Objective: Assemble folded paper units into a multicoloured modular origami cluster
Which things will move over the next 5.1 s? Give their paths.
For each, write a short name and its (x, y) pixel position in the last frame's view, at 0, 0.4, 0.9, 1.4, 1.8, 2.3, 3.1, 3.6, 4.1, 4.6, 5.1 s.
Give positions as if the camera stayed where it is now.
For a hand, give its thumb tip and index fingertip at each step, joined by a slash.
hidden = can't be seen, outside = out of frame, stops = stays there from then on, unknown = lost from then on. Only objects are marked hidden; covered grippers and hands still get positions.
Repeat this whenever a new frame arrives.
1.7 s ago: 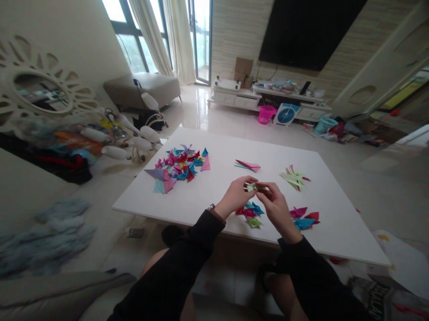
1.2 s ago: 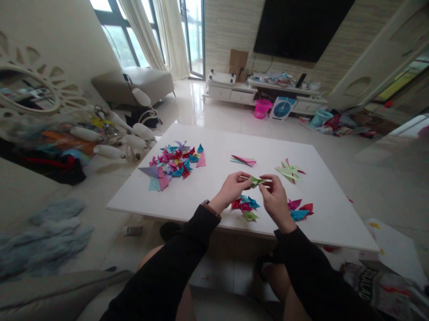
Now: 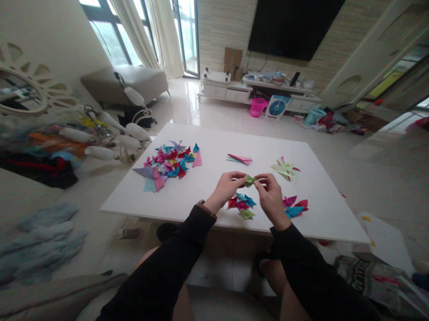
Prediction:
light green folded paper unit: (249, 180) (249, 180) (248, 180) (246, 181) (252, 182) (302, 190) (274, 207) (257, 208) stops
red folded paper unit: (182, 173) (182, 173) (182, 173) (182, 173) (182, 173) (182, 173) (182, 173) (182, 173) (182, 173) (189, 172) (197, 170)
left hand: (250, 179)/(249, 178) (250, 178)/(249, 177) (247, 176)/(246, 176) (246, 174)/(245, 176) (249, 175)/(247, 176) (246, 178)/(246, 177) (242, 179)/(243, 178) (242, 180)/(243, 179) (237, 178)/(238, 178) unknown
right hand: (255, 180)/(255, 179) (255, 181)/(255, 179) (256, 182)/(256, 178) (254, 182)/(253, 182) (262, 185)/(260, 185) (310, 192)/(310, 193) (282, 208)/(278, 209) (266, 210)/(263, 212) (257, 209)/(256, 208) (242, 200)/(240, 199) (245, 196)/(245, 197)

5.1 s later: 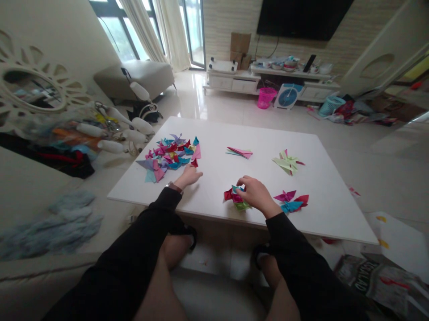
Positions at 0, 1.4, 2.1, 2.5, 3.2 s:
red folded paper unit: (194, 163) (238, 176) (234, 173) (234, 181) (224, 208)
left hand: (202, 173)/(202, 173) (230, 185)/(235, 182) (235, 178)/(232, 170) (232, 180)/(235, 178) (221, 207)/(220, 205)
right hand: (237, 189)/(238, 189) (243, 176)/(241, 178) (237, 176)/(237, 177) (235, 180)/(234, 181) (239, 180)/(238, 183)

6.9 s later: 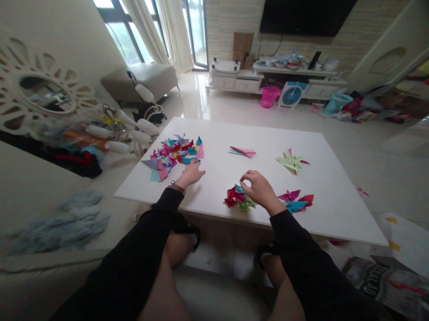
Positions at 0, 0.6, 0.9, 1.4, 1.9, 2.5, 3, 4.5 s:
blue folded paper unit: (196, 161) (234, 171) (237, 171) (238, 170) (235, 173) (231, 176) stops
left hand: (204, 171)/(203, 165) (231, 194)/(242, 183) (233, 194)/(244, 185) (231, 192)/(239, 186) (231, 181)/(227, 171) (234, 177)/(232, 173) (234, 177)/(232, 177) (233, 177)/(231, 177)
right hand: (242, 182)/(240, 185) (241, 175)/(239, 175) (242, 176)/(239, 174) (239, 175)/(239, 174) (241, 174)/(239, 176) (237, 177)/(235, 180) stops

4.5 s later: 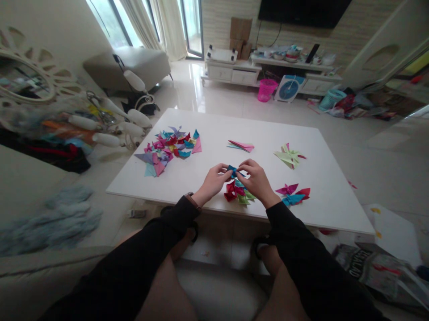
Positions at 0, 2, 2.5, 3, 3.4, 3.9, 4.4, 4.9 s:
blue folded paper unit: (233, 171) (253, 189) stops
blue folded paper unit: (184, 154) (184, 154) (186, 153) (213, 156) (239, 173) (232, 179) stops
left hand: (235, 171)/(232, 171) (210, 162)/(208, 159) (192, 155)/(190, 155) (209, 157)/(208, 157) (233, 172)/(238, 172) (228, 175)/(235, 177) stops
right hand: (237, 173)/(236, 174) (255, 186)/(257, 186) (260, 183)/(261, 184) (262, 177)/(262, 179) (252, 170)/(249, 169) (235, 177)/(232, 178) (235, 180)/(232, 180) (234, 181)/(232, 180)

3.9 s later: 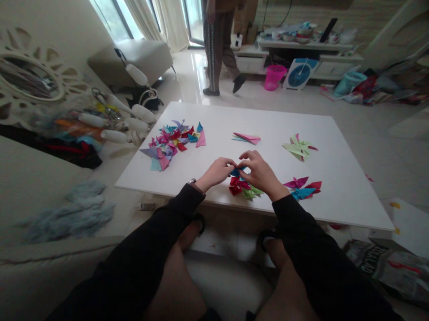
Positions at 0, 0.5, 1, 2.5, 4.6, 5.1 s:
left hand: (233, 168)/(240, 170) (233, 167)/(238, 171) (233, 170)/(237, 169) (228, 169)/(228, 170) unknown
right hand: (239, 170)/(237, 171) (240, 173)/(237, 173) (238, 175)/(236, 174) (252, 164)/(249, 165) (261, 173)/(258, 175) (258, 173)/(255, 175)

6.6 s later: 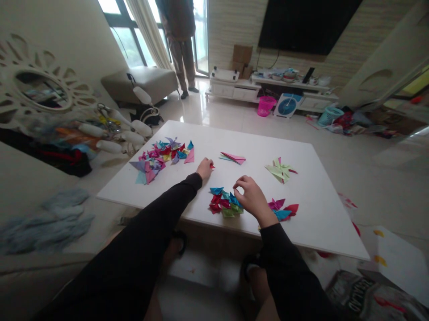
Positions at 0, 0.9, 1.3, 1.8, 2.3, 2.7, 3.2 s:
red folded paper unit: (212, 165) (229, 180) (226, 179) (227, 182) (235, 186) (230, 186) (227, 188)
left hand: (212, 169)/(215, 166) (229, 184)/(232, 177) (226, 184)/(233, 179) (222, 186)/(232, 178) (207, 180)/(212, 176) stops
right hand: (236, 189)/(233, 191) (241, 190)/(238, 187) (229, 186)/(227, 182) (231, 183)/(229, 184) (238, 185)/(237, 187) (231, 184)/(232, 186) (230, 186)/(230, 186)

